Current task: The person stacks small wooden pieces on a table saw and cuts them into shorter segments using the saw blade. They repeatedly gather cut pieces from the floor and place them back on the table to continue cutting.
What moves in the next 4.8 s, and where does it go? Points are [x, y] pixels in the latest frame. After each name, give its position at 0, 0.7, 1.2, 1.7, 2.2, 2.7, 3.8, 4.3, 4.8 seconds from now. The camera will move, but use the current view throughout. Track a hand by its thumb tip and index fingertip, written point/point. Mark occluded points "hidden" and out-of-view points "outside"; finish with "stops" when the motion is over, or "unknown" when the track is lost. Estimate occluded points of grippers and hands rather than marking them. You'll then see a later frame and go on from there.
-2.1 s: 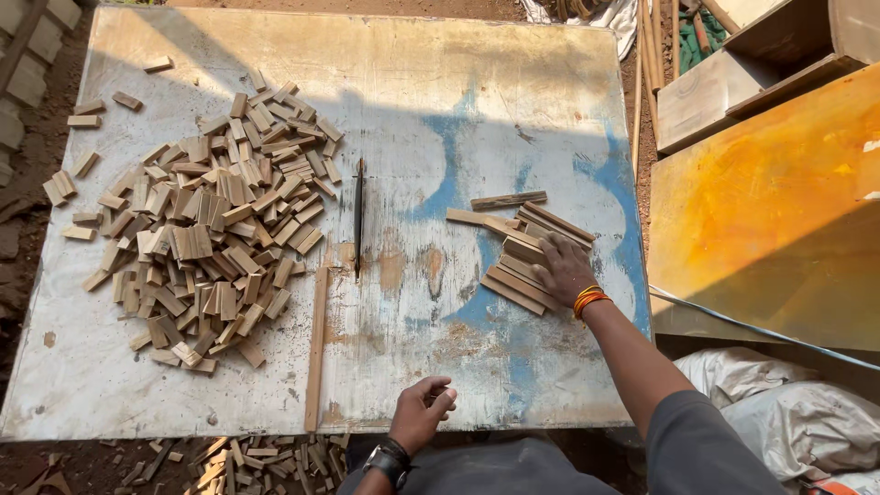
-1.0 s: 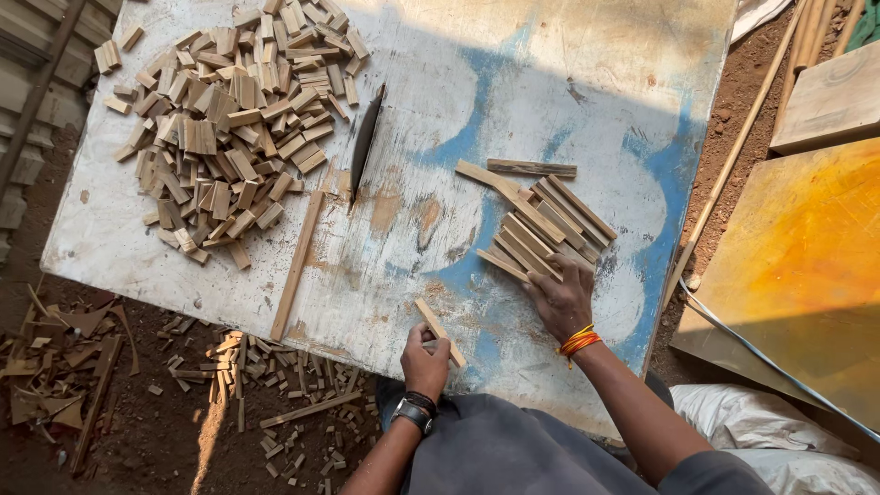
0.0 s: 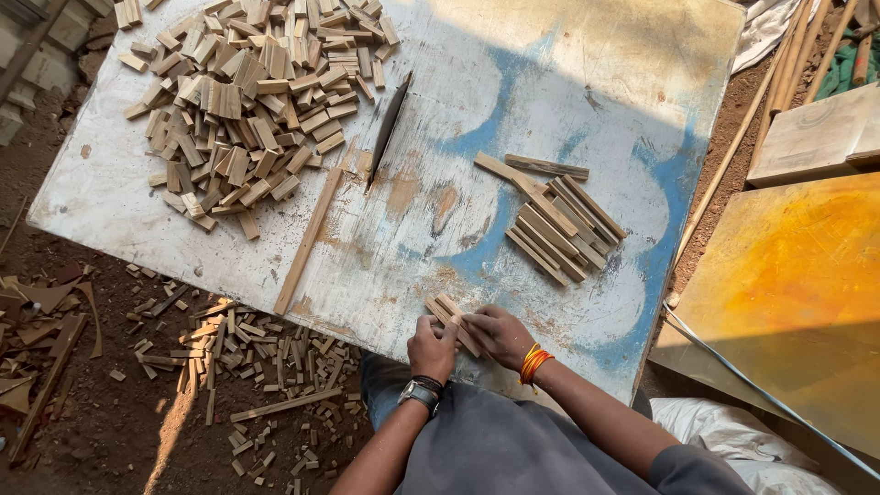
left hand: [456, 319]/[440, 323] [458, 325]/[433, 326] [456, 323]/[424, 324] [457, 321]/[425, 322] [466, 323]/[425, 314] [466, 324]/[414, 304] stops
right hand: [474, 325]/[471, 314] [513, 291]/[514, 278] [551, 286]/[562, 266] [510, 283]/[510, 268] [467, 300]/[470, 295] [509, 290]/[511, 279] [512, 293]/[500, 289] [493, 315]/[496, 289] [482, 339]/[472, 320]

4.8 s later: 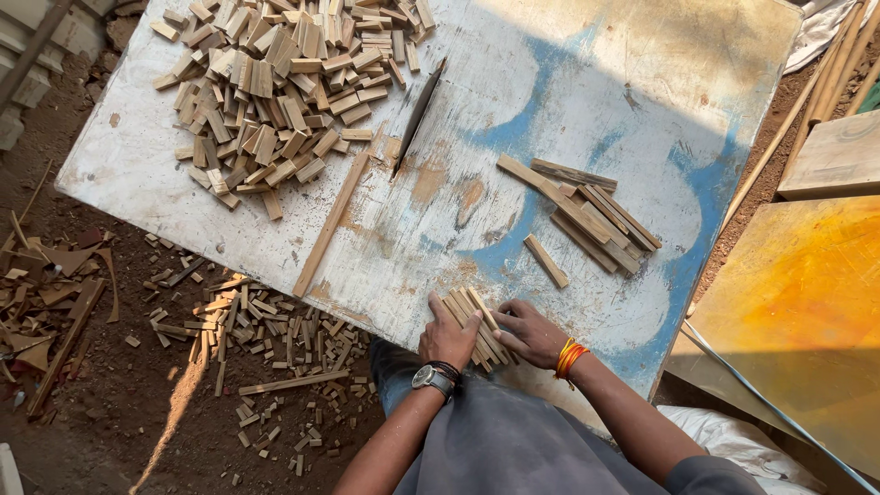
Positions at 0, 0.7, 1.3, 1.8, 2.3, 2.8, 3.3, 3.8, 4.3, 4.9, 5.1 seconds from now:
first bundle of wooden strips: [480, 330] [452, 297] [378, 253] [383, 255] [387, 258] [405, 226] [416, 201] [420, 188] [427, 176] [389, 257] [374, 255]
left hand: [480, 313]/[430, 290] [422, 297]/[398, 276] [351, 275]/[363, 223] [351, 265]/[369, 225] [352, 266]/[372, 228] [367, 235]/[384, 198] [380, 210]/[395, 174] [386, 198]/[403, 160] [393, 185]/[409, 151] [364, 192]/[350, 140] [355, 274]/[371, 228]
right hand: [498, 336]/[489, 316] [464, 333]/[472, 280] [382, 278]/[386, 240] [392, 283]/[389, 256] [405, 288]/[418, 255] [422, 258]/[441, 219] [434, 230]/[451, 194] [440, 218]/[454, 182] [442, 205]/[455, 166] [392, 278]/[402, 246] [376, 278]/[388, 244]

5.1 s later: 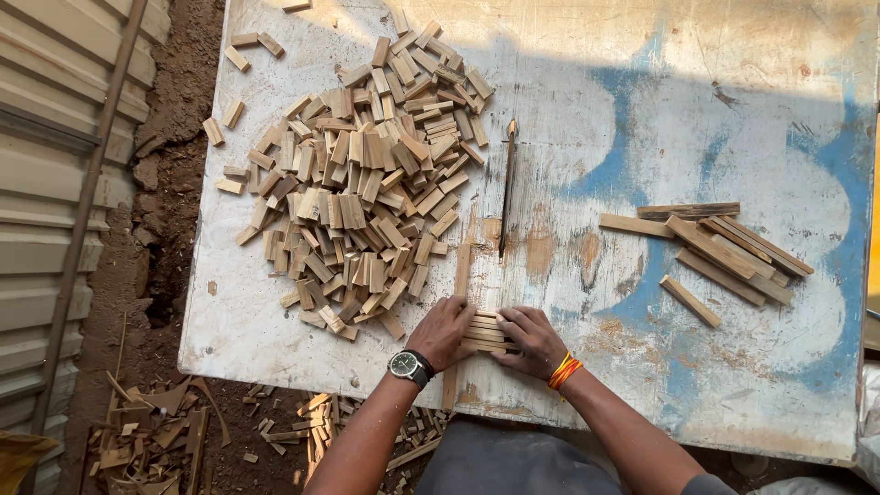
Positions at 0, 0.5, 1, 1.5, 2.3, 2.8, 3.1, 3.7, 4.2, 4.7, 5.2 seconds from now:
first bundle of wooden strips: [485, 331] [494, 291] [498, 263] [498, 244] hidden hidden hidden hidden hidden hidden hidden
second bundle of wooden strips: hidden hidden hidden hidden hidden hidden hidden [722, 268] [722, 268] [731, 281] [762, 345]
short wooden strip: [689, 301] [689, 301] [689, 301] [689, 301] [689, 301] [689, 301] [689, 301] [689, 301] [689, 301] [701, 340] [696, 346]
bunch of short wooden blocks: hidden hidden hidden hidden [463, 233] [356, 408] [338, 386] [339, 257] [345, 240] [345, 240] hidden
small wooden offcuts: hidden hidden hidden hidden [552, 226] [506, 344] [485, 332] hidden hidden hidden hidden
left hand: [472, 356]/[473, 304] [473, 309]/[475, 267] [476, 281]/[479, 236] [477, 263]/[480, 222] [466, 255]/[443, 218] [375, 429]/[337, 403] [361, 398]/[322, 388] [359, 255]/[307, 269] [676, 345]/[667, 308] [673, 351]/[664, 342] [611, 285]/[606, 273]
right hand: [495, 354]/[497, 317] [526, 313]/[523, 286] [530, 281]/[527, 255] [531, 265]/[527, 246] [560, 237]/[564, 226] [515, 344]/[513, 332] [480, 362]/[485, 321] [567, 385]/[561, 339] [704, 290]/[715, 246] [730, 299]/[730, 285] [722, 292]/[701, 283]

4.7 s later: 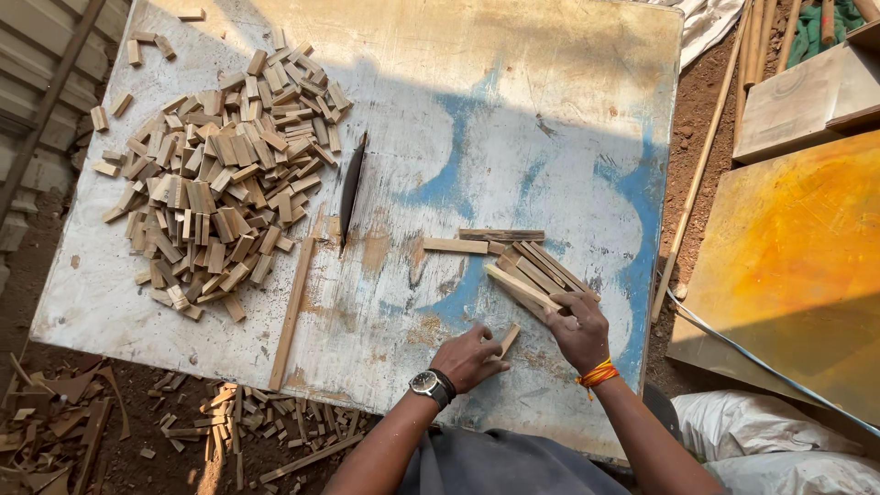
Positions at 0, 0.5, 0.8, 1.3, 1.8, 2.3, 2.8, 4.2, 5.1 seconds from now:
second bundle of wooden strips: [524, 289] [534, 345] [477, 356] [466, 366] [459, 388] [453, 391] [444, 392] [464, 400] [478, 344]
short wooden strip: [506, 342] [475, 362] stops
left hand: [501, 356]/[496, 347] [451, 291]/[453, 280] [412, 362]/[409, 336] [406, 370]/[414, 352] [435, 397]/[437, 379] [420, 388]/[430, 376] [417, 396]/[418, 361] [431, 403]/[432, 372] [452, 356]/[445, 340]
right hand: [550, 310]/[553, 298] [537, 302]/[526, 294] [479, 362]/[468, 341] [506, 357]/[511, 344] [498, 380]/[503, 361] [532, 305]/[539, 288] [480, 393]/[469, 382] [536, 289]/[537, 268] [546, 274]/[549, 264]

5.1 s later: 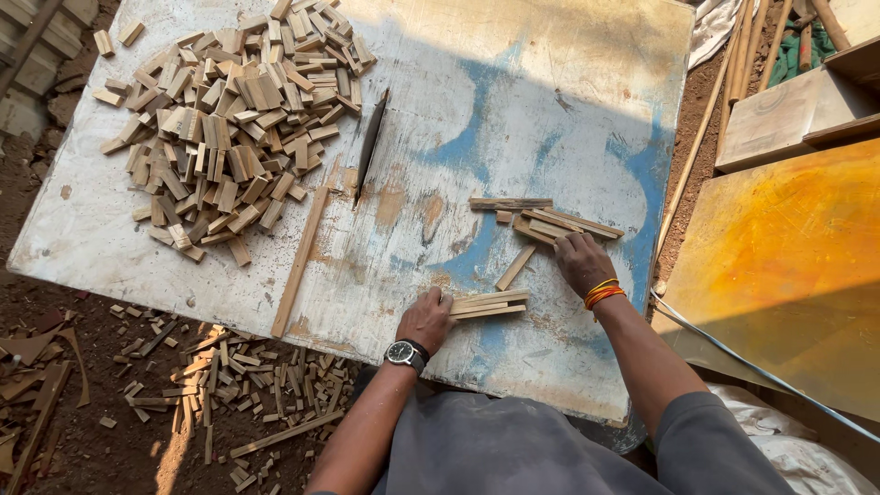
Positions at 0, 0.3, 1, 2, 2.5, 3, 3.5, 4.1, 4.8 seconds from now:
second bundle of wooden strips: [487, 304] [486, 346] [481, 355] [481, 352] [485, 350] [478, 348] [366, 284] stops
left hand: [454, 321]/[448, 305] [452, 345]/[450, 327] [447, 369]/[448, 328] [447, 369]/[444, 325] [449, 366]/[444, 327] [453, 368]/[454, 324] [342, 304]/[342, 258] [325, 298]/[336, 255] [329, 297]/[343, 255]
right hand: [553, 244]/[556, 235] [515, 309]/[514, 300] [567, 261]/[575, 240] [587, 250]/[592, 230] [542, 301]/[536, 284] [503, 375]/[496, 321] [390, 311]/[387, 269] [382, 313]/[392, 279] [385, 311]/[406, 285]

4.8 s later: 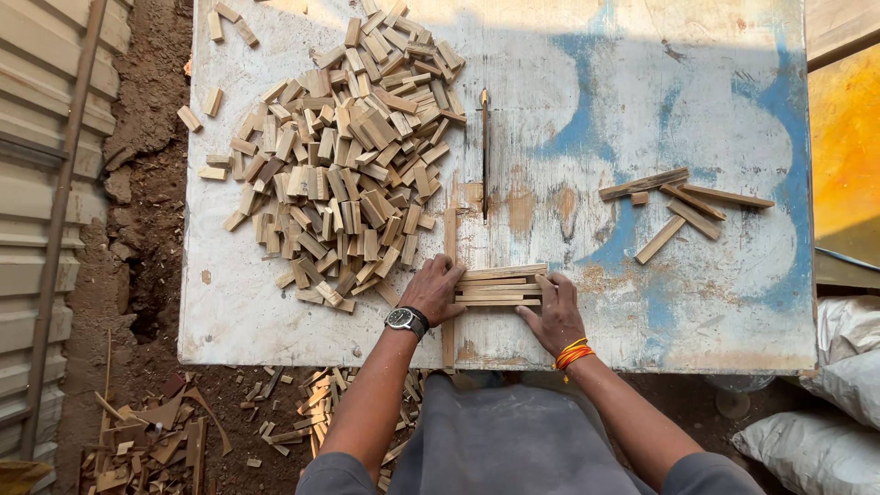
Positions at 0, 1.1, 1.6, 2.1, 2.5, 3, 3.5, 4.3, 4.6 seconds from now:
second bundle of wooden strips: [498, 286] [499, 285] [494, 288] [492, 291] [492, 292] [494, 266] [497, 229] [498, 208] [500, 203]
left hand: [462, 310]/[463, 266] [463, 310]/[464, 266] [460, 311]/[464, 269] [460, 311]/[459, 269] [463, 312]/[459, 268] [461, 288]/[458, 248] [464, 251]/[463, 210] [466, 230]/[465, 192] [466, 226]/[464, 189]
right hand: [519, 311]/[535, 281] [512, 316]/[528, 296] [519, 310]/[528, 271] [521, 312]/[513, 283] [522, 312]/[511, 286] [527, 289]/[527, 246] [528, 250]/[525, 210] [530, 229]/[526, 189] [528, 223]/[527, 182]

